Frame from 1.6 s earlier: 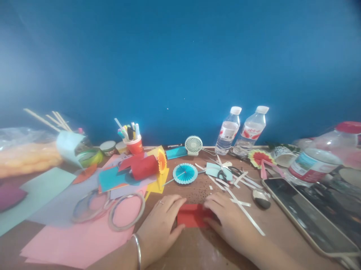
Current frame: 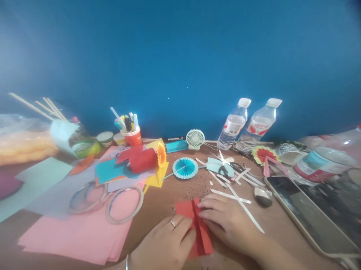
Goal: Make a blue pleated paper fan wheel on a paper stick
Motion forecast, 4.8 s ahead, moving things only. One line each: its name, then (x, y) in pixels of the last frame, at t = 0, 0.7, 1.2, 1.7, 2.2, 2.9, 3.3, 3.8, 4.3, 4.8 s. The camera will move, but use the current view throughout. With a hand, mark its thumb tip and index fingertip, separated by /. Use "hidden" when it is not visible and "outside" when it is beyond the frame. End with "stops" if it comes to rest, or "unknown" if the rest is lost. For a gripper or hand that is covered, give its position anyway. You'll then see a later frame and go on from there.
left hand: (188, 243)/(195, 232) (182, 238)/(195, 218) (180, 238)/(195, 218) (179, 235)/(196, 209) (184, 233)/(197, 210) (195, 231)/(199, 209) (196, 234)/(200, 210) (196, 234)/(200, 210) (196, 234)/(201, 208) (196, 236)/(200, 206)
right hand: (207, 218)/(200, 221) (202, 218)/(197, 216) (203, 218)/(196, 210) (203, 219)/(196, 211) (203, 220)/(196, 212) (208, 244)/(199, 208) (206, 245)/(200, 208) (208, 252)/(199, 208) (208, 250)/(199, 206) (208, 251)/(199, 205)

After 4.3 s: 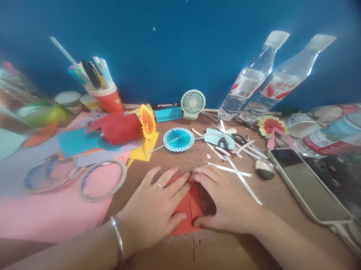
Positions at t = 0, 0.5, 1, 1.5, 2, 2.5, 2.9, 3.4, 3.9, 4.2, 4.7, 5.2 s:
left hand: (186, 212)/(193, 184) (186, 213)/(192, 182) (182, 219)/(191, 193) (184, 218)/(187, 192) (182, 216)/(186, 191) (179, 216)/(191, 188) (178, 217)/(192, 188) (177, 216)/(192, 188) (178, 218)/(192, 188) (179, 219)/(193, 188) (179, 218)/(192, 187) (182, 223)/(185, 190)
right hand: (198, 224)/(191, 182) (198, 226)/(191, 180) (197, 228)/(190, 183) (198, 226)/(191, 182) (197, 226)/(190, 182) (198, 224)/(192, 189) (197, 213)/(190, 201) (195, 213)/(192, 204) (193, 219)/(192, 204) (193, 218)/(192, 203) (192, 225)/(193, 202) (193, 229)/(190, 199)

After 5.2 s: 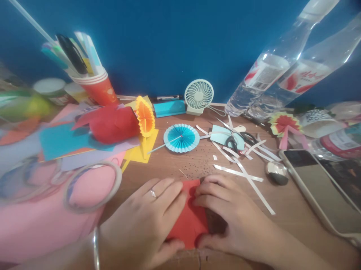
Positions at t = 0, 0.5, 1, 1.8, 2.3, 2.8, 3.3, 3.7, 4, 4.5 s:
left hand: (187, 238)/(190, 199) (187, 249)/(197, 222) (181, 256)/(196, 221) (175, 255)/(197, 200) (173, 269)/(198, 201) (179, 267)/(199, 208) outside/(200, 204) outside/(201, 203) outside/(206, 211) outside/(210, 229)
right hand: (200, 246)/(195, 208) (199, 243)/(198, 210) (200, 242)/(200, 215) (200, 241)/(200, 223) (204, 249)/(198, 230) (206, 259)/(200, 231) (208, 263)/(196, 230) (212, 268)/(216, 253) outside (200, 200)/(215, 197)

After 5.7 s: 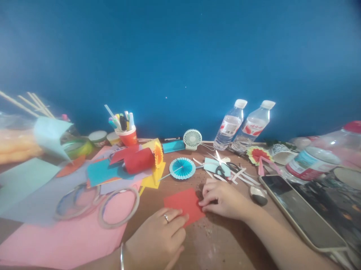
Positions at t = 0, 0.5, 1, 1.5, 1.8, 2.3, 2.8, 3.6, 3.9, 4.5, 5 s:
red paper sheet: (184, 208) (185, 208) (192, 204) (192, 203) (188, 202) (186, 202) (186, 200) (189, 203) stops
left hand: (185, 247)/(185, 235) (183, 248)/(188, 231) (188, 256)/(194, 222) (183, 253)/(187, 227) (176, 231)/(185, 223) (172, 215)/(179, 209) (179, 229)/(185, 214) (184, 249)/(191, 225) (184, 238)/(192, 226) (184, 238)/(189, 223) (178, 222)/(188, 217)
right hand: (203, 208)/(202, 209) (208, 189)/(205, 191) (213, 180)/(208, 178) (200, 211)/(202, 202) (205, 206)/(197, 207) (203, 205)/(197, 208) (201, 213)/(200, 217) (204, 230)/(206, 216) (206, 218)/(206, 219) (201, 215)/(201, 222) (197, 218)/(203, 227)

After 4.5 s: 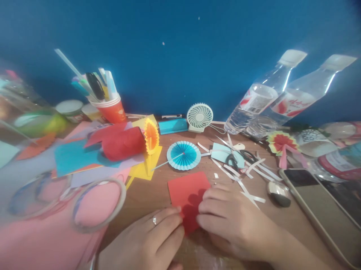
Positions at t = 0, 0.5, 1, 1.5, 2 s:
left hand: (181, 253)/(188, 230) (174, 232)/(187, 223) (173, 239)/(188, 230) (173, 259)/(193, 240) (178, 262)/(190, 236)
right hand: (204, 221)/(204, 228) (200, 225)/(206, 234) (199, 229)/(211, 234) (203, 225)/(208, 230) (202, 224)/(207, 230)

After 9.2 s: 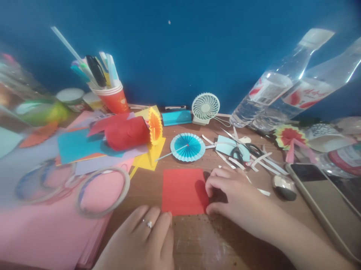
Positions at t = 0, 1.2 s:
red paper sheet: (184, 192) (194, 192)
left hand: (165, 234)/(172, 224) (183, 234)/(188, 214)
right hand: (209, 204)/(212, 201) (202, 216)/(209, 227)

